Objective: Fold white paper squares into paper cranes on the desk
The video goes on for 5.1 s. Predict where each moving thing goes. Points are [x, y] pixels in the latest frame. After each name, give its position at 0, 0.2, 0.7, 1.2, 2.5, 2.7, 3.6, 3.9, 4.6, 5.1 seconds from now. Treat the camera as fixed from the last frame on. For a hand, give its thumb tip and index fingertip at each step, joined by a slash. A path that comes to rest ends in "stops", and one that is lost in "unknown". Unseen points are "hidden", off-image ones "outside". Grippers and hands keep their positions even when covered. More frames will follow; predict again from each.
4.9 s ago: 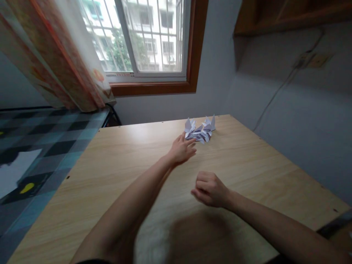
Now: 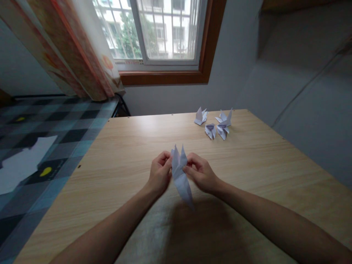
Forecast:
white paper crane: [180, 173] [181, 170] [194, 161] [183, 162] [188, 163] [184, 162] [184, 163] [183, 163] [182, 159] [183, 156]
left hand: [175, 156]/[173, 162] [173, 153]/[170, 160] [187, 167]/[184, 156] [186, 168]/[181, 158] [181, 163]/[184, 165] [184, 164]/[181, 162] [185, 165]/[182, 155] [184, 164]/[180, 157] [177, 158]/[171, 147] [179, 160]/[170, 152]
right hand: [182, 168]/[184, 170] [184, 166]/[185, 168] [195, 152]/[198, 152] [181, 165]/[185, 162] [187, 162]/[192, 159] [185, 163]/[192, 160] [190, 158]/[189, 157] [188, 158]/[186, 159] [190, 154]/[191, 149] [189, 156]/[192, 155]

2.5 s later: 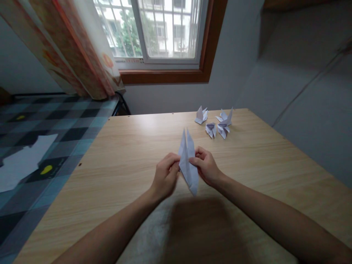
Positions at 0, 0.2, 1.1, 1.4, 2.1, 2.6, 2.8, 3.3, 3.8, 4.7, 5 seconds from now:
white paper crane: [188, 161] [184, 161] [185, 162] [183, 162] [182, 157] [183, 154] [184, 155] [177, 152] [181, 159] [182, 156] [183, 160]
left hand: [181, 162]/[184, 164] [185, 162]/[182, 161] [186, 164]/[183, 154] [184, 162]/[180, 156] [177, 157]/[171, 146] [180, 158]/[170, 150] [178, 158]/[171, 153] [178, 158]/[179, 153] [183, 158]/[179, 153] [182, 162]/[174, 150] [184, 163]/[183, 159]
right hand: [187, 161]/[192, 158] [186, 162]/[193, 159] [190, 157]/[190, 155] [188, 157]/[186, 158] [191, 152]/[192, 147] [189, 155]/[192, 154] [190, 154]/[191, 155] [183, 169]/[178, 161] [188, 157]/[193, 147] [190, 158]/[190, 151] [189, 156]/[190, 150]

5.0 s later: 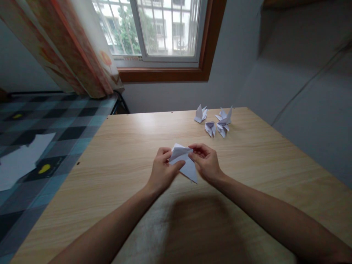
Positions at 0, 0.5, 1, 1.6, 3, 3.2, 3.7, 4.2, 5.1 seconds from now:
white paper crane: [182, 158] [176, 154] [173, 155] [181, 156] [180, 153] [186, 156] [191, 158] [184, 155] [147, 152]
left hand: [183, 162]/[182, 158] [173, 150]/[167, 149] [167, 154]/[157, 136] [182, 160]/[177, 150] [163, 152]/[151, 134] [171, 160]/[172, 139] [186, 174]/[185, 163] [163, 161]/[163, 163] unknown
right hand: [187, 155]/[189, 149] [183, 160]/[183, 154] [183, 160]/[188, 159] [192, 156]/[189, 152] [202, 145]/[205, 152] [203, 145]/[207, 151] [204, 141]/[205, 148] [210, 151]/[207, 148] [165, 150]/[169, 134]

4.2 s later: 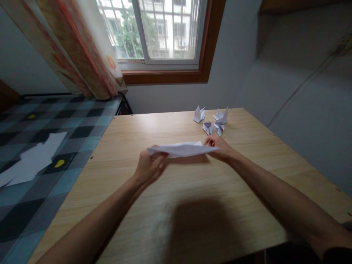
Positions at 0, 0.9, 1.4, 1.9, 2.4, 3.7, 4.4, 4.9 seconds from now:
white paper crane: [183, 150] [150, 148] [148, 149] [138, 139] stops
white paper crane: [207, 128] [207, 128] [207, 128] [206, 127] [192, 139] [185, 147] [184, 146] [185, 144]
right hand: [207, 148]/[204, 145] [166, 147]/[169, 132] [158, 152]/[158, 140] [204, 127]/[205, 115] [199, 136]/[196, 132] [183, 159]/[188, 154] [186, 152]/[192, 149] [193, 147]/[188, 157]

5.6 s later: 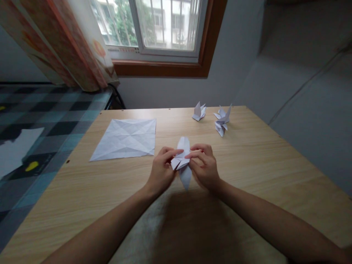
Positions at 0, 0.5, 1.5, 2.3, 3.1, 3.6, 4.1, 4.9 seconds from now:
white paper crane: [182, 161] [166, 146] [186, 158] [186, 165] [184, 162] [179, 157] [180, 162] [180, 155]
left hand: [181, 161]/[185, 156] [169, 148]/[170, 154] [180, 159]/[186, 158] [182, 161]/[178, 158] [182, 161]/[180, 161] [182, 156]/[180, 156] [177, 152]/[179, 161] [168, 147]/[175, 155]
right hand: [188, 158]/[186, 159] [178, 166]/[178, 159] [185, 157]/[181, 159] [188, 155]/[184, 157] [185, 157]/[187, 159] [190, 153]/[186, 158] [185, 162]/[187, 159] [194, 147]/[195, 150]

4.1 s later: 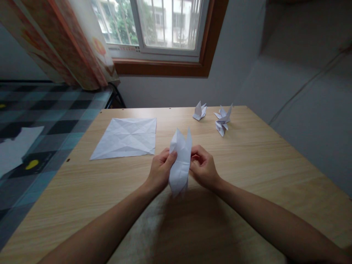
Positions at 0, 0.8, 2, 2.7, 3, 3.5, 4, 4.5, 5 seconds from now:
white paper crane: [180, 161] [181, 154] [184, 157] [176, 159] [177, 162] [182, 162] [186, 162] [183, 159] [185, 169]
left hand: [177, 152]/[180, 160] [168, 146]/[175, 154] [186, 161]/[186, 158] [185, 163]/[172, 145] [184, 159]/[176, 154] [187, 167]/[177, 160] [180, 160]/[172, 159] [184, 160]/[180, 159] [187, 164]/[180, 158]
right hand: [186, 162]/[187, 158] [195, 147]/[196, 149] [187, 158]/[194, 142] [184, 158]/[189, 144] [183, 162]/[183, 151] [181, 166]/[186, 159] [187, 158]/[193, 156] [182, 162]/[188, 156] [187, 151]/[192, 154]

